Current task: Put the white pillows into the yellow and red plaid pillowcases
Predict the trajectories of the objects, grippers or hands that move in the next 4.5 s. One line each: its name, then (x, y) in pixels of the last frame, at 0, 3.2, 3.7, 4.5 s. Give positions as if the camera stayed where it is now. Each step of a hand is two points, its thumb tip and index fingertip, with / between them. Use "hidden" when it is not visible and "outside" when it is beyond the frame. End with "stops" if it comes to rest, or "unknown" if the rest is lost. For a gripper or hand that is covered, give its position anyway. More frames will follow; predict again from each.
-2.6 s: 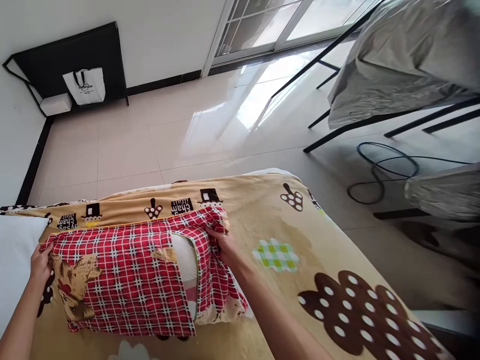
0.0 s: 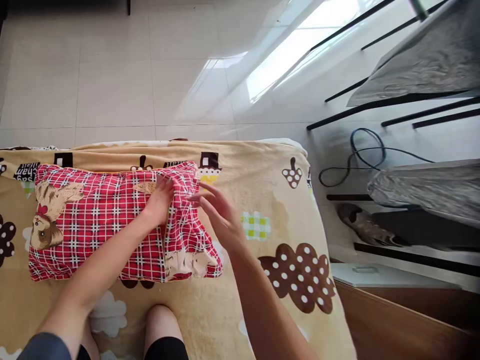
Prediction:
pillow in red plaid pillowcase: (120, 225) (129, 237) stops
left hand: (176, 204)/(179, 196) (2, 261)/(5, 261) (100, 226)/(95, 208) (61, 192)/(56, 186)
right hand: (202, 202)/(197, 190) (239, 255)/(233, 252) (128, 214)/(129, 194) (182, 186)/(183, 178)

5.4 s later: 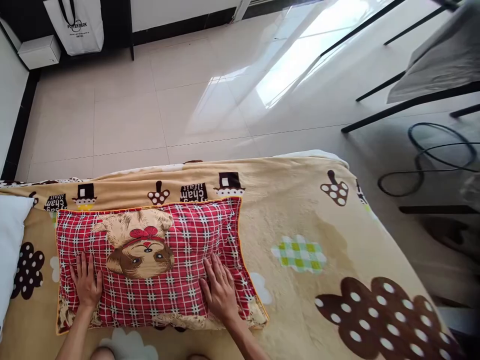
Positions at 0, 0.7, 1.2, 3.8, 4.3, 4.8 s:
left hand: (99, 269)/(90, 253) (83, 305)/(71, 291) (86, 308)/(73, 295) unknown
right hand: (203, 278)/(205, 259) (181, 287)/(175, 267) (220, 315)/(229, 301) unknown

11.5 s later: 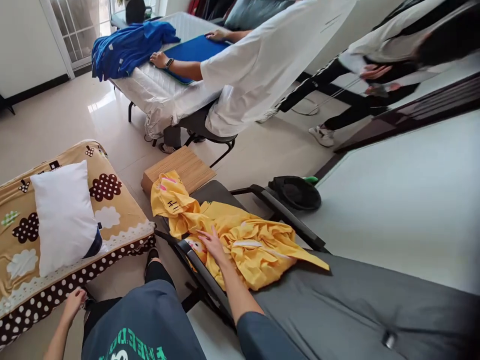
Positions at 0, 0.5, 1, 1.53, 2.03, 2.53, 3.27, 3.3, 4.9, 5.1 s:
yellow rabbit pillowcase: (179, 208) (221, 225) (80, 313) outside outside outside outside outside (8, 241) (8, 241)
right hand: (199, 234)/(197, 233) (271, 222)/(264, 227) outside outside outside (20, 296)/(16, 298) outside outside unknown

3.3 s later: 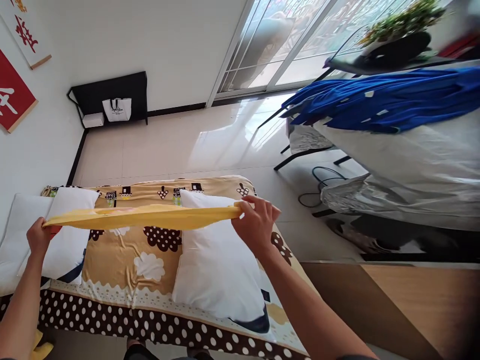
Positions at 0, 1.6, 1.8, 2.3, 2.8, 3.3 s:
yellow rabbit pillowcase: (143, 216) (143, 236) (143, 236) (153, 244) (158, 259) (161, 262)
left hand: (50, 223)/(47, 230) (108, 285)/(109, 287) (96, 278)/(98, 278) (97, 277)/(96, 275) (95, 288)/(91, 287) (105, 230)/(99, 230)

